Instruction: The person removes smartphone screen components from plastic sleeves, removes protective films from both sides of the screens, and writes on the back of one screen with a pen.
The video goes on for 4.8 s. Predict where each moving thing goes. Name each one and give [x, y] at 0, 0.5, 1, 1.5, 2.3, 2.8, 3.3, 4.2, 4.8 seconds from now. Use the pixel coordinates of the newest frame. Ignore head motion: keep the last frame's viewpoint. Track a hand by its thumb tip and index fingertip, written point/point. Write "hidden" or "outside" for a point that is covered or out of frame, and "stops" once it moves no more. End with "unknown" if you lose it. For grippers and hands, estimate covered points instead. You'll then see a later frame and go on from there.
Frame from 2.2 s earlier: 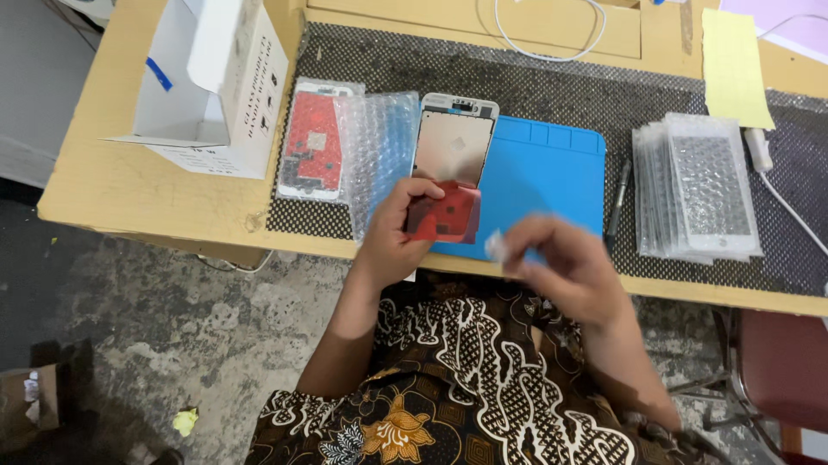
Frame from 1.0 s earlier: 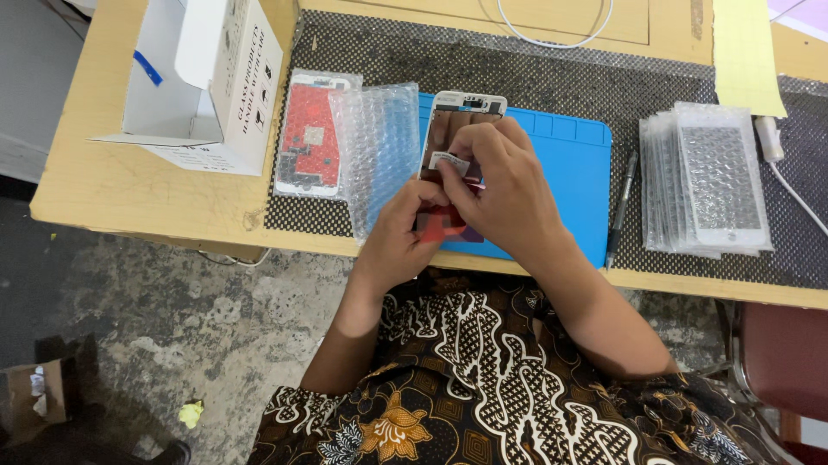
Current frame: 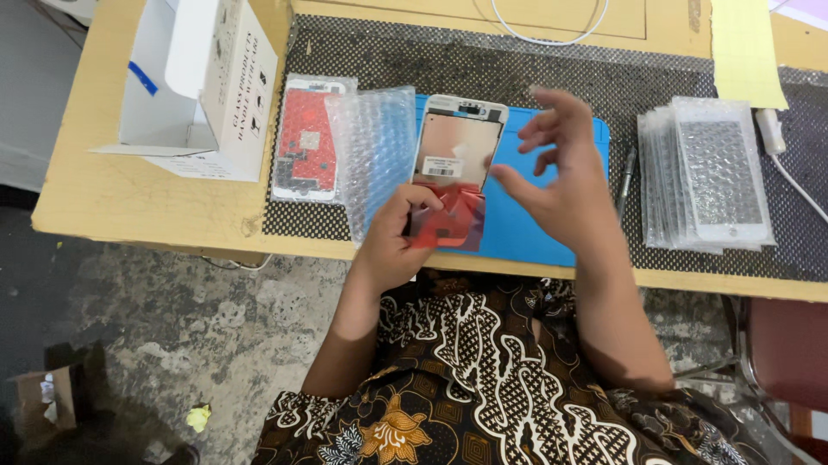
black pen: [626, 187] [626, 187] [586, 198] [592, 218] [602, 192] [562, 217] [556, 221] stops
small white barcode sticker: [442, 167] [446, 169] [446, 167] [444, 167] [448, 167] [456, 174] stops
left hand: [441, 232]/[438, 207] [445, 227]/[445, 206] [442, 220]/[444, 201] [441, 222]/[445, 201] [442, 223]/[449, 204] [445, 229]/[457, 209] stops
right hand: [496, 165]/[532, 99] [595, 244]/[604, 207] [596, 246]/[608, 182] [560, 248]/[566, 221] [525, 173]/[534, 172] [472, 195]/[488, 192] [475, 190]/[488, 192] stops

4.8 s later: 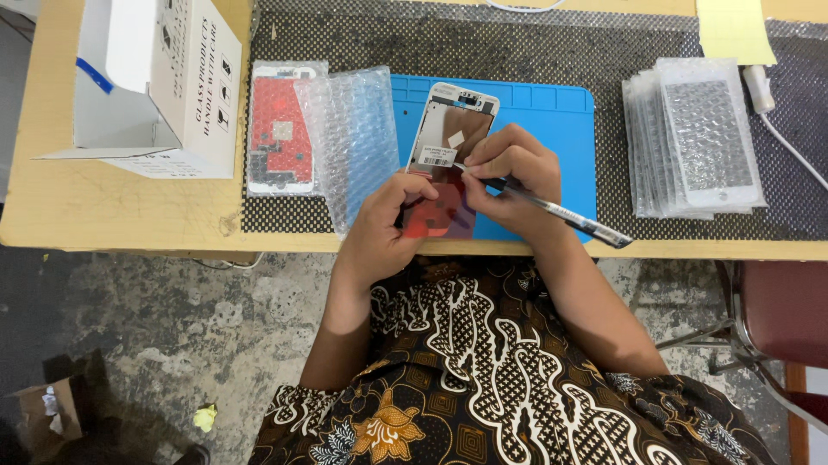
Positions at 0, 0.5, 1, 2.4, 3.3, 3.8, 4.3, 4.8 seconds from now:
white phone screen with red backing film: [446, 156] [445, 157] [439, 157] [439, 156] [438, 157] [422, 143] [413, 141] [401, 129]
clear bubble wrap sleeve: [351, 145] [351, 144] [350, 145] [349, 140] [346, 142] [342, 141] [335, 143] [331, 144]
black pen: [542, 204] [543, 204] [589, 144] [611, 179] [609, 170] stops
left hand: [427, 212]/[435, 195] [425, 212]/[435, 194] [426, 213]/[437, 177] [421, 215]/[412, 145] [413, 211]/[392, 131] [416, 203]/[379, 125] [409, 198]/[368, 119] [404, 200]/[354, 127]
right hand: [461, 169]/[474, 174] [464, 168]/[473, 176] [519, 174]/[535, 199] [594, 221]/[601, 184] [481, 198]/[443, 153] [469, 206]/[444, 168] [468, 217]/[439, 205] [477, 205]/[453, 191]

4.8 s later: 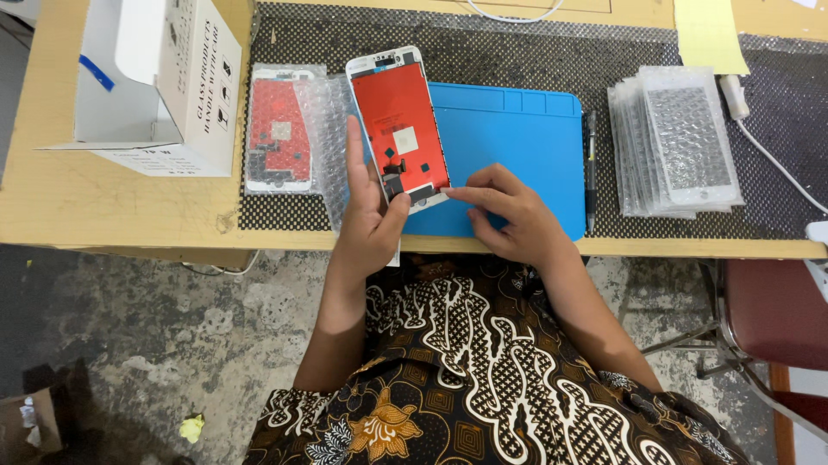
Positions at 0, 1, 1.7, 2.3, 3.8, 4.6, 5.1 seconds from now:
white phone screen with red backing film: [399, 132] [354, 116] [510, 113] [504, 128] [535, 119] [547, 115] [543, 117]
clear bubble wrap sleeve: [330, 146] [328, 159] [308, 155] [314, 160] [352, 161] [403, 183] [426, 183]
left hand: [401, 200]/[352, 130] [416, 211]/[349, 139] [390, 199]/[404, 198] [360, 198]/[370, 164] [378, 183]/[317, 117] [405, 221]/[420, 128] [424, 219]/[451, 131]
right hand: [471, 207]/[448, 193] [389, 178]/[377, 123] [512, 166]/[513, 139] [502, 177]/[508, 148] [517, 170]/[535, 144] [526, 165]/[546, 128] [521, 164]/[543, 130]

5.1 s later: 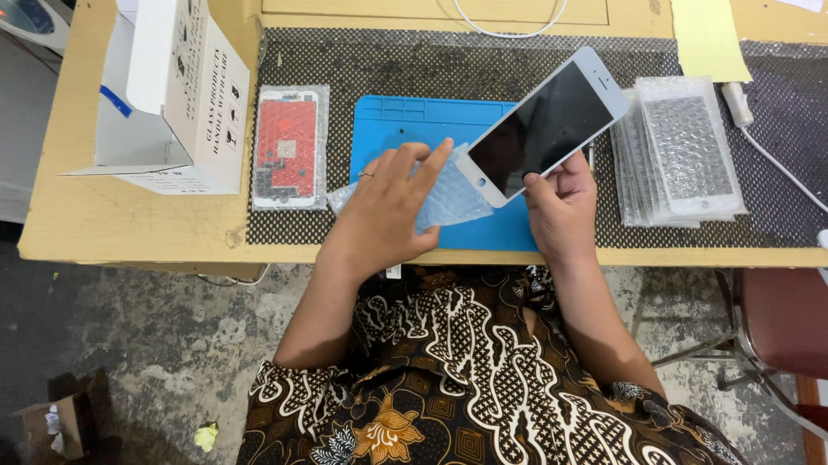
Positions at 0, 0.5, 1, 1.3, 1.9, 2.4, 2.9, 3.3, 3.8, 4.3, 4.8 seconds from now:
white phone screen with red backing film: [543, 127] [543, 133] [537, 145] [519, 154] [497, 176] [529, 163] [510, 163] [507, 176] [488, 188] [477, 192] [474, 195]
clear bubble wrap sleeve: [427, 194] [434, 181] [433, 177] [427, 178] [412, 180] [446, 167] [438, 167] [440, 176] [442, 188] stops
left hand: [426, 228]/[451, 143] [463, 222]/[464, 121] [455, 219]/[458, 118] [464, 207]/[465, 113] [481, 205]/[507, 125] [438, 206]/[438, 106] [425, 201]/[417, 125] [421, 201]/[414, 135] [426, 220]/[435, 145] [448, 217]/[471, 147] [438, 218]/[482, 140]
right hand: [522, 173]/[543, 139] [522, 183]/[545, 147] [544, 192]/[548, 173] [522, 201]/[527, 183] [516, 194]/[509, 166] [540, 187]/[548, 146] [560, 172]/[550, 144] [546, 189]/[544, 158] [527, 217]/[518, 200] [509, 211]/[484, 191] [546, 193]/[523, 227]

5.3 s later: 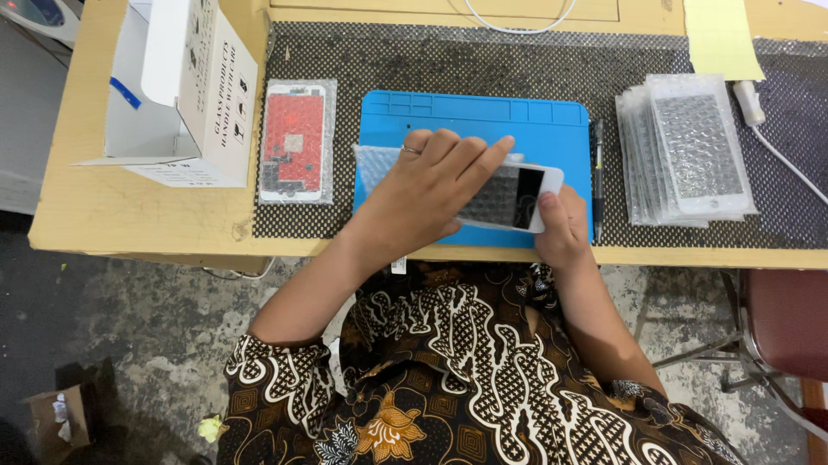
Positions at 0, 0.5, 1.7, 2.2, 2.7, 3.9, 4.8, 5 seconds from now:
white phone screen with red backing film: [481, 192] [498, 175] [475, 184] [471, 177] [466, 190] [521, 166] [525, 200] [515, 207]
clear bubble wrap sleeve: [446, 187] [464, 170] [473, 184] [471, 177] [466, 190] [521, 166] [525, 200] [515, 207]
left hand: [451, 219]/[512, 140] [409, 201]/[449, 116] [442, 209]/[477, 134] [443, 208]/[479, 121] [454, 234]/[471, 139] [443, 227]/[467, 211] [443, 221]/[470, 181] [444, 225]/[465, 182]
right hand: [550, 193]/[529, 217] [559, 176]/[548, 202] [545, 186]/[497, 175] [543, 195]/[512, 193] [550, 173]/[558, 148] [601, 118]/[622, 130] [584, 160]/[569, 165] [574, 161]/[559, 178]

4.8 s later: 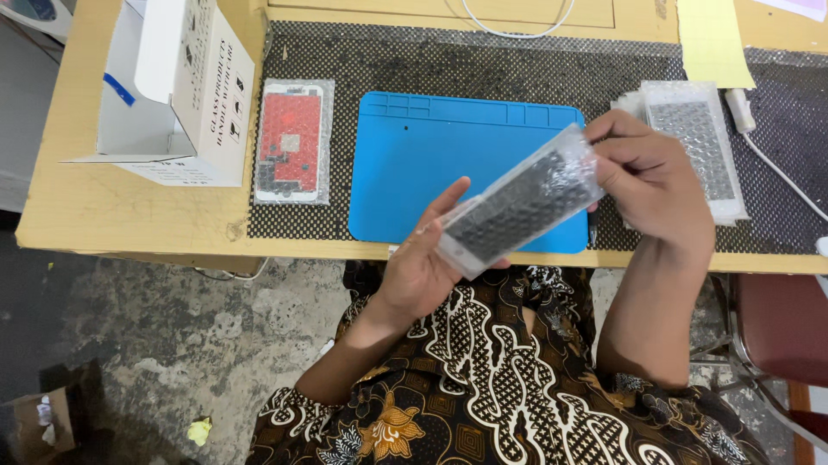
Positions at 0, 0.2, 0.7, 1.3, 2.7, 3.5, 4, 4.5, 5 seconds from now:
white phone screen with red backing film: [520, 203] [512, 209] [504, 200] [499, 205] outside [768, 128] [741, 168] stops
clear bubble wrap sleeve: [520, 203] [512, 209] [504, 200] [499, 205] outside [768, 128] [741, 168] stops
red-backed phone screen in bubble sleeve: [292, 142] [292, 142] [292, 142] [292, 142] [292, 142] [292, 142] [292, 142] [311, 146] [467, 183]
left hand: [439, 223]/[466, 184] [440, 227]/[461, 185] [469, 248]/[491, 216] [456, 249]/[495, 229] [666, 316]/[678, 231] [655, 271]/[678, 218] [413, 159]/[407, 125] [337, 182]/[293, 140] [432, 223]/[462, 160]
right hand: [579, 165]/[564, 169] [569, 165]/[554, 182] [573, 154]/[569, 185] [569, 175]/[557, 159] [722, 237]/[673, 178] [697, 170]/[718, 146] [738, 213]/[733, 213] [487, 208]/[485, 213] [516, 187]/[537, 175]

